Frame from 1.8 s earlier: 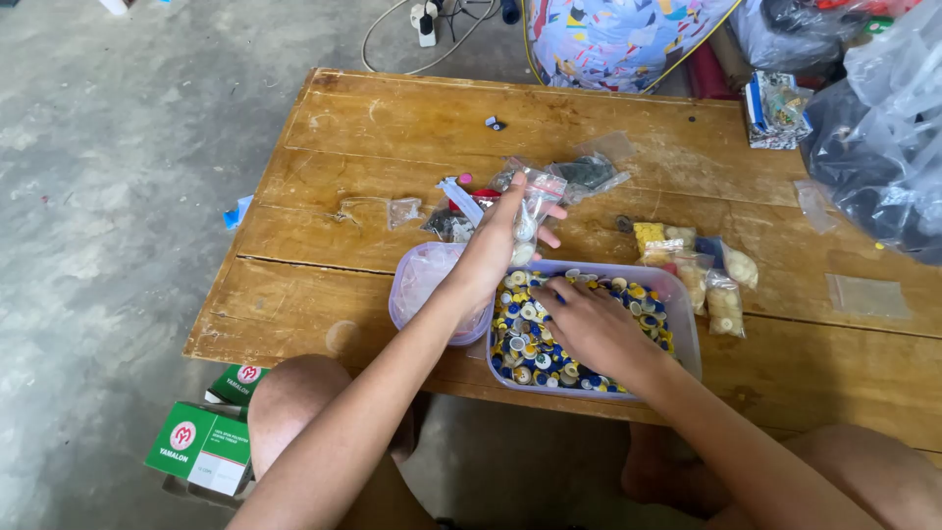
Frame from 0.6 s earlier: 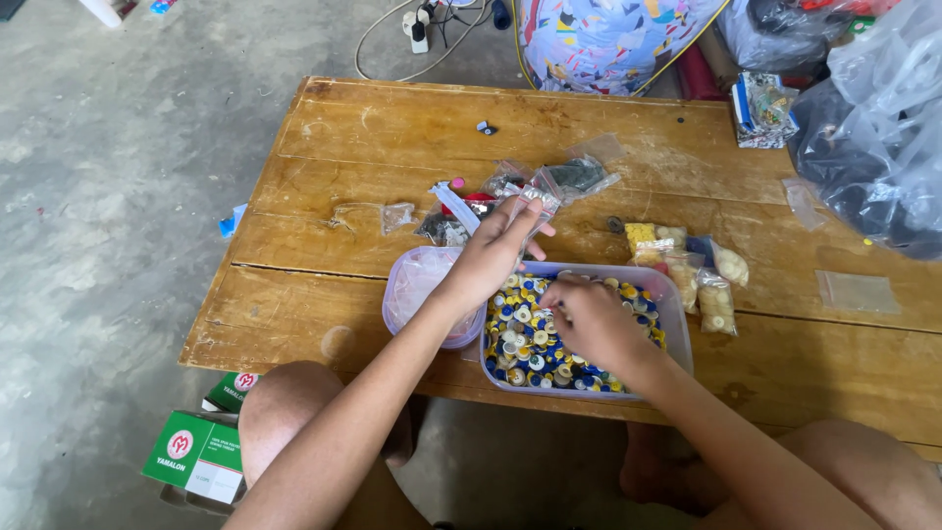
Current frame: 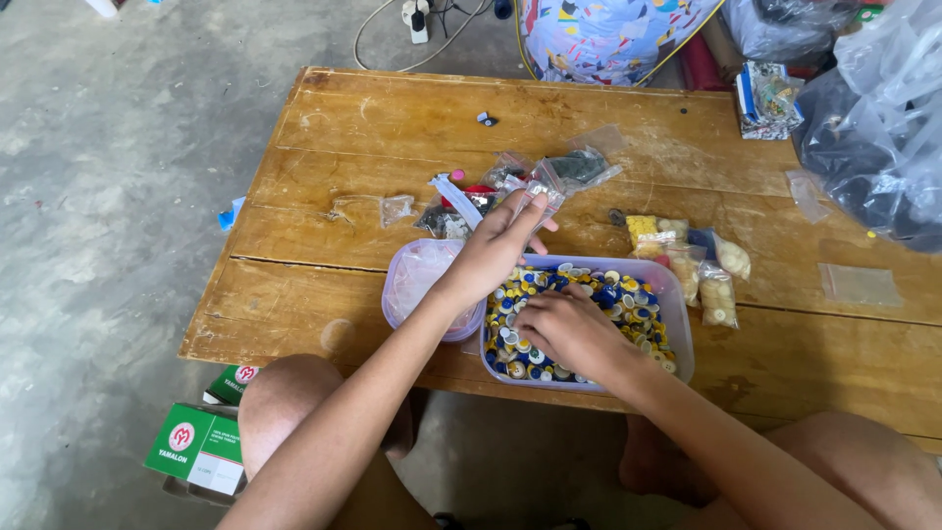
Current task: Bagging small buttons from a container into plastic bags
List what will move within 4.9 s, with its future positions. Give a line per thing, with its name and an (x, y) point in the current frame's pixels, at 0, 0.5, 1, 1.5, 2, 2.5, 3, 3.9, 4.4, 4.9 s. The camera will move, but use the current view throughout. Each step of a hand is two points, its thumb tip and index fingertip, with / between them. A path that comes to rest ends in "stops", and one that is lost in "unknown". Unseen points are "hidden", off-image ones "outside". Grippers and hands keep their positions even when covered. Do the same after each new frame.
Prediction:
small clear zip bag of white buttons: (539, 206) (549, 224) (558, 242) (557, 254) (582, 224) (587, 225) (585, 223) (573, 261) (533, 231) (530, 227)
left hand: (539, 197)/(554, 203) (541, 200)/(565, 213) (582, 261)/(583, 223) (580, 274)/(582, 229) (568, 260)/(563, 212) (571, 259)/(570, 222) (569, 253)/(574, 234) (586, 291)/(586, 284) (534, 178)/(572, 221) (522, 175)/(568, 217)
right hand: (526, 334)/(521, 329) (597, 243)/(590, 234) (596, 231)/(586, 222) (579, 250)/(573, 273) (617, 224)/(598, 233) (587, 247)/(581, 234) (594, 243)/(586, 226) (590, 245)/(581, 249) (584, 298)/(588, 280) (552, 327)/(542, 305)

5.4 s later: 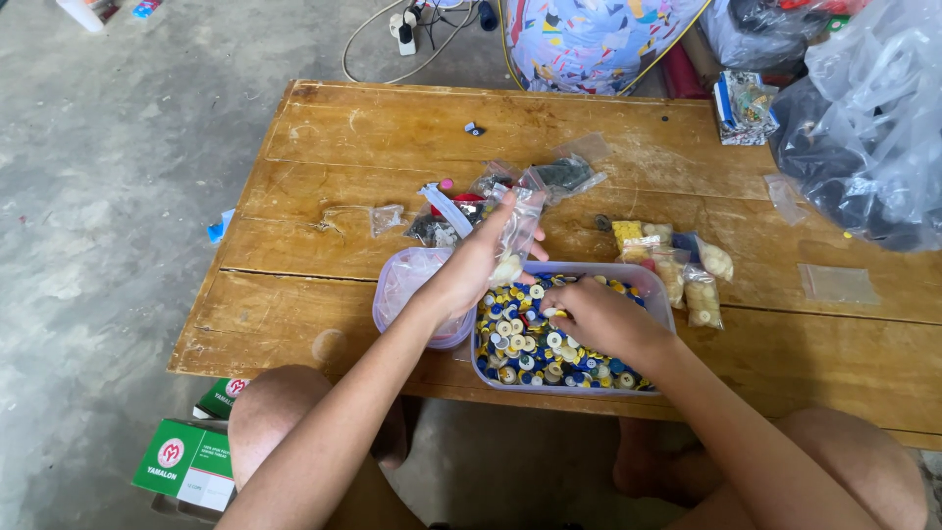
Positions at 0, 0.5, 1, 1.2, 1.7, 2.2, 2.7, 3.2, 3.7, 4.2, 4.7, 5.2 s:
small clear zip bag of white buttons: (517, 236) (518, 236) (535, 231) (549, 246) (548, 252) (551, 257) (550, 260) (550, 259) (545, 256) (544, 258) (557, 212) (512, 188)
left hand: (510, 187)/(553, 225) (544, 217)/(542, 199) (562, 242)/(553, 206) (565, 267)/(564, 220) (559, 282)/(566, 222) (561, 286)/(569, 232) (562, 288)/(568, 234) (559, 285)/(568, 233) (549, 275)/(558, 239) (558, 280)/(568, 232) (549, 247)/(542, 240) (525, 219)/(519, 202)
right hand: (554, 317)/(548, 311) (558, 308)/(555, 307) (562, 345)/(556, 339) (555, 352)/(558, 346) (572, 335)/(570, 338) (570, 339)/(562, 332) (567, 344)/(559, 341) (559, 351)/(551, 351) (583, 264)/(575, 239) (559, 266)/(551, 260) (622, 216)/(620, 190) (510, 366)/(492, 354)

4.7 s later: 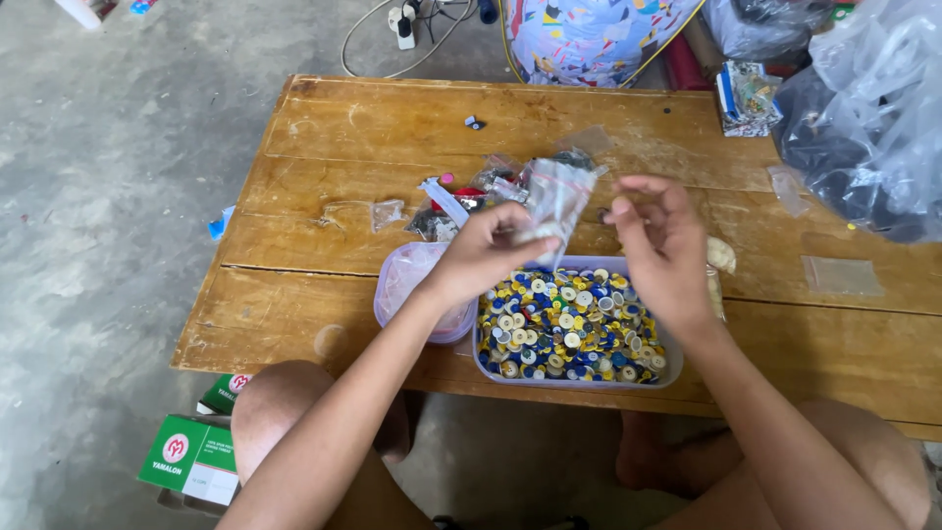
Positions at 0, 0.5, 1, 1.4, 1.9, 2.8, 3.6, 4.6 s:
small clear zip bag of white buttons: (556, 206) (510, 182) (517, 185) (518, 185) (519, 189) (518, 196) (547, 204) (547, 233)
pair of white buttons: hidden hidden hidden hidden hidden (545, 278) (603, 210) (587, 229)
left hand: (548, 241)/(541, 234) (524, 213)/(518, 196) (527, 215)/(523, 193) (528, 216)/(523, 193) (531, 219)/(526, 193) (494, 175)/(536, 223) (533, 206)/(557, 225) (571, 250)/(567, 203)
right hand: (621, 209)/(619, 183) (511, 361)/(493, 349) (515, 362)/(497, 352) (515, 363)/(491, 352) (517, 362)/(495, 357) (553, 278)/(535, 272) (610, 209)/(600, 199) (596, 232)/(585, 218)

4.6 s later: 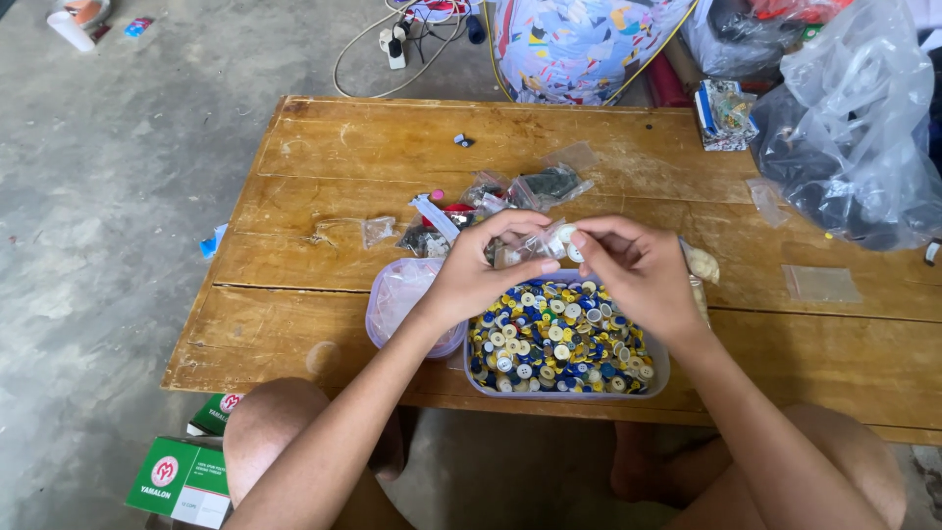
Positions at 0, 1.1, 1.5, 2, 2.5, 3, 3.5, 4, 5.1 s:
small clear zip bag of white buttons: (533, 247) (545, 251) (543, 249) (542, 258) (552, 243) (555, 249) (565, 252) (562, 251) (545, 257)
left hand: (556, 264)/(552, 218) (559, 264)/(565, 234) (554, 240)/(566, 238) (543, 234)/(569, 238) (559, 281)/(564, 254) (544, 287)/(554, 262) (543, 253)/(556, 244) (548, 263)/(556, 258) (552, 274)/(553, 272)
right hand: (580, 246)/(569, 232) (575, 238)/(566, 223) (572, 236)/(558, 221) (571, 243)/(551, 229) (585, 237)/(585, 198) (566, 275)/(564, 201) (565, 260)/(567, 195) (563, 274)/(562, 205) (566, 267)/(571, 206)

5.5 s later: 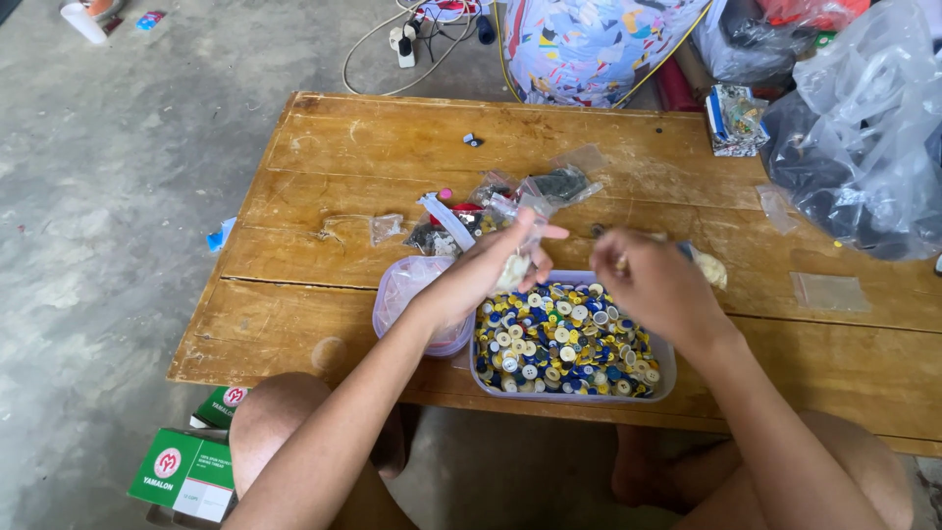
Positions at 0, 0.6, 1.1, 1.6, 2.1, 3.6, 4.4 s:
small clear zip bag of white buttons: (518, 250) (516, 225) (518, 227) (511, 233) (513, 232) (524, 226) (536, 246)
left hand: (530, 209)/(562, 236) (518, 196)/(544, 231) (514, 201)/(542, 203) (507, 193)/(543, 206) (511, 196)/(543, 209) (528, 219)/(542, 217) (558, 255)/(549, 230)
right hand: (600, 267)/(592, 258) (544, 326)/(534, 303) (572, 341)/(588, 318) (548, 315)/(532, 292) (558, 345)/(544, 302) (566, 305)/(563, 299) (567, 321)/(567, 308)

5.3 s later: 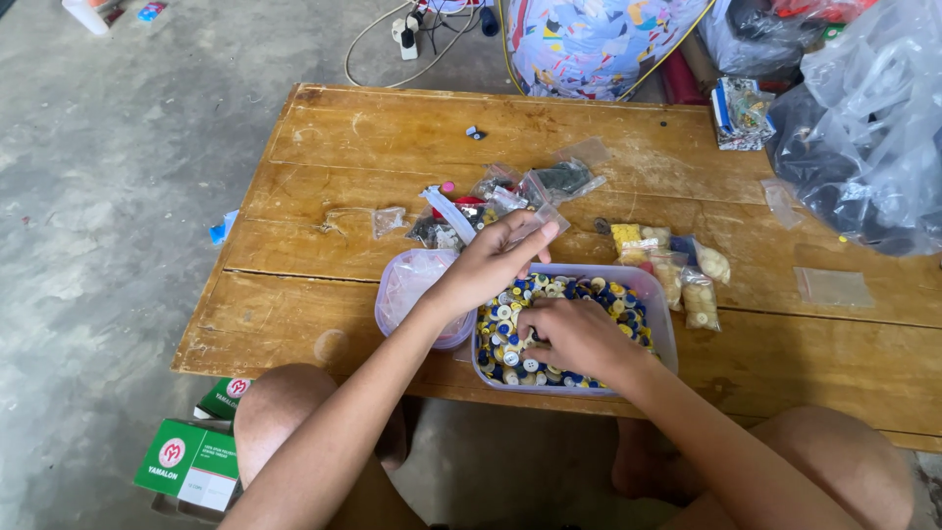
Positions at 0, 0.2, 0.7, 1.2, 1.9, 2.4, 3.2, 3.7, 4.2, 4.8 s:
small clear zip bag of white buttons: (536, 218) (534, 218) (522, 228) (519, 225) (523, 234) (508, 220) (506, 224) (509, 226) (524, 217) (513, 242)
left hand: (549, 226)/(553, 228) (547, 226)/(552, 227) (515, 189)/(557, 221) (516, 195)/(553, 212) (527, 201)/(550, 209) (500, 186)/(532, 198) (498, 183)/(529, 197) (506, 190)/(531, 199) (542, 216)/(538, 196) (536, 216)/(535, 206)
right hand: (528, 351)/(523, 339) (529, 348)/(524, 338) (581, 312)/(582, 289) (557, 321)/(559, 306) (611, 358)/(607, 343) (575, 311)/(580, 306) (566, 313)/(568, 314) (552, 299)/(540, 293) (572, 320)/(570, 292) (565, 338)/(548, 306)

